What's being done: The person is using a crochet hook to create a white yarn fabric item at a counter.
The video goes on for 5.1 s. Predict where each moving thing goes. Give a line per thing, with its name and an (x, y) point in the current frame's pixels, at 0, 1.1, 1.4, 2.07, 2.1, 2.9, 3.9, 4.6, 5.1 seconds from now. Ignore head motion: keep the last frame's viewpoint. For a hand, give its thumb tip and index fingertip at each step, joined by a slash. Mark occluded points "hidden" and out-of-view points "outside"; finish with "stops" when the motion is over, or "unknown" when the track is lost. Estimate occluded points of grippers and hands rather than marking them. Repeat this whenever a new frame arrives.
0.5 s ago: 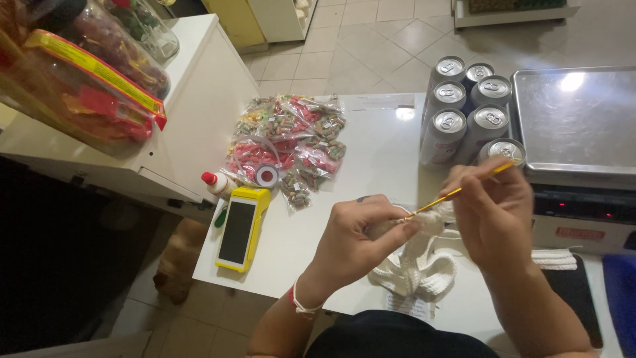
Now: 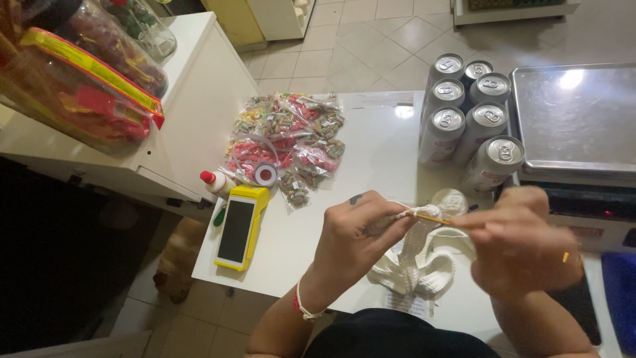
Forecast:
gold crochet hook: (487, 234) (488, 217) (475, 203) (452, 230) (454, 228) (451, 198) (448, 262) (489, 207) (460, 247)
left hand: (414, 221)/(412, 211) (411, 231)/(407, 227) (413, 232)/(410, 224) (412, 234)/(417, 212) (413, 234)/(417, 212) (412, 248)/(411, 248) (408, 221)/(402, 214) (403, 232)/(405, 224) (405, 213)/(396, 217)
right hand: (473, 227)/(493, 237) (488, 218)/(505, 215) (484, 195)/(490, 200) (453, 238)/(467, 239) (458, 233)/(473, 231) (456, 184)/(462, 191) (446, 273)/(460, 274) (489, 205)/(501, 201) (462, 254)/(456, 251)

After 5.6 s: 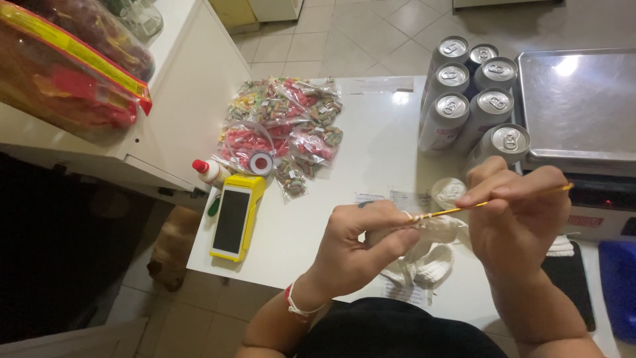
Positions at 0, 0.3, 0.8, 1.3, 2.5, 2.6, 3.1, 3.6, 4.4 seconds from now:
gold crochet hook: (492, 202) (490, 196) (475, 191) (456, 252) (473, 219) (464, 242) (477, 215) (482, 198) (460, 194)
left hand: (413, 232)/(419, 223) (406, 239)/(412, 238) (412, 229)/(411, 216) (409, 214)/(405, 207) (415, 207)/(402, 213) (412, 205)/(394, 214) (418, 238)/(425, 212) (414, 251)/(414, 253) (406, 217)/(397, 238)
right hand: (496, 207)/(505, 197) (497, 195)/(501, 190) (482, 185)/(491, 183) (458, 267)/(472, 269) (479, 223)/(491, 221) (465, 249)/(471, 249) (478, 219)/(486, 210) (490, 193)/(491, 189) (443, 203)/(439, 199)

